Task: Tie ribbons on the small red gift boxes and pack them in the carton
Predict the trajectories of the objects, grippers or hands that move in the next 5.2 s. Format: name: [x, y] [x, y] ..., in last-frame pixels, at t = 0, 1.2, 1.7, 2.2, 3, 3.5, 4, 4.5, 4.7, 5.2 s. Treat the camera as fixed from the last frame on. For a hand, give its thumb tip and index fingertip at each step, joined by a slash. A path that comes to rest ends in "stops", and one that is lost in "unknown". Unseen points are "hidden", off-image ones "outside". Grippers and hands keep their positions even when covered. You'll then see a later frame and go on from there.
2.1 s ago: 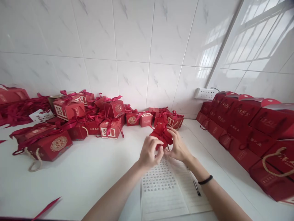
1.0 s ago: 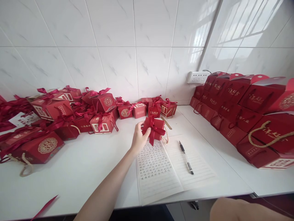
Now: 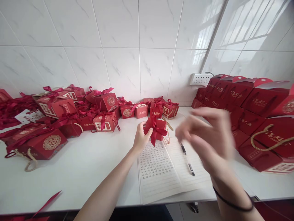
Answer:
left hand: [151, 128]/[148, 123] [151, 127]/[145, 117] [156, 132]/[148, 122] [157, 132]/[148, 123] [149, 126]/[146, 129] [149, 127]/[146, 130] [144, 126]/[141, 128] [148, 125]/[142, 119] [154, 129]/[147, 122] [157, 132]/[150, 125]

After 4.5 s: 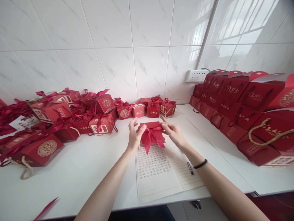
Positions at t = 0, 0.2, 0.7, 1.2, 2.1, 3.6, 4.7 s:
left hand: [144, 125]/[138, 120] [150, 129]/[144, 122] [153, 132]/[146, 125] stops
right hand: [162, 123]/[159, 129] [161, 123]/[158, 128] [172, 117]/[171, 125] [141, 146]/[143, 159] [145, 149]/[148, 160] [159, 124]/[162, 128] [147, 146]/[152, 161]

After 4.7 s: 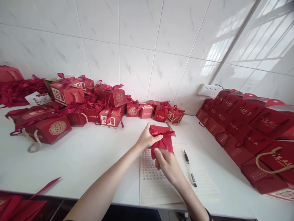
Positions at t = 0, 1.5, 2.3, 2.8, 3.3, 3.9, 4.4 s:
small red gift box with ribbon bow: [161, 139] [160, 137] [160, 136] [161, 136] [161, 137] [161, 133] [161, 132]
left hand: [163, 136]/[157, 128] [162, 135]/[156, 127] [161, 135]/[156, 126] [156, 128]/[153, 129] [155, 128]/[151, 130] [155, 131]/[152, 126] [155, 127]/[151, 134]
right hand: [156, 147]/[157, 163] [170, 146]/[169, 158] [167, 137]/[173, 141] [171, 129]/[172, 138] [171, 129]/[171, 137] [170, 131]/[171, 136] [171, 129]/[174, 137]

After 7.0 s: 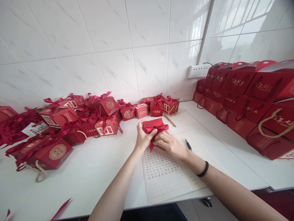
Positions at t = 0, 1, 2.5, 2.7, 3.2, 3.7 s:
small red gift box with ribbon bow: [153, 129] [154, 130] [155, 129] [155, 129] [156, 129] [158, 124]
right hand: [155, 144]/[154, 145] [166, 131]/[171, 137] [165, 123]/[169, 129] [166, 123]/[169, 128] [164, 135]/[164, 118] [161, 137]/[167, 113]

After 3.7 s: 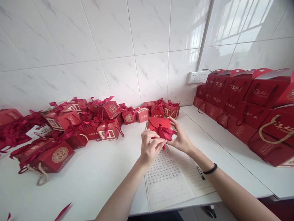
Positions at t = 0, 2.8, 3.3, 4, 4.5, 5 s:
black and clear pen: [200, 172] hidden [216, 157] [206, 158] [204, 165] [205, 164]

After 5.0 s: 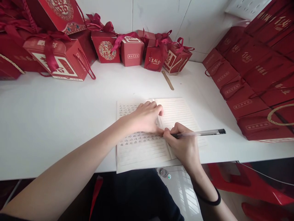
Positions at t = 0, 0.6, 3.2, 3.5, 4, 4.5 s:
black and clear pen: [195, 133] [197, 133] [170, 121] stops
small red gift box with ribbon bow: [155, 57] [155, 57] [155, 57] [150, 57] [152, 55] [136, 61]
left hand: [165, 132]/[160, 117] [166, 133]/[160, 119] [148, 107]/[151, 106] [148, 106]/[151, 106] [144, 99]/[147, 88] [147, 87]/[113, 51]

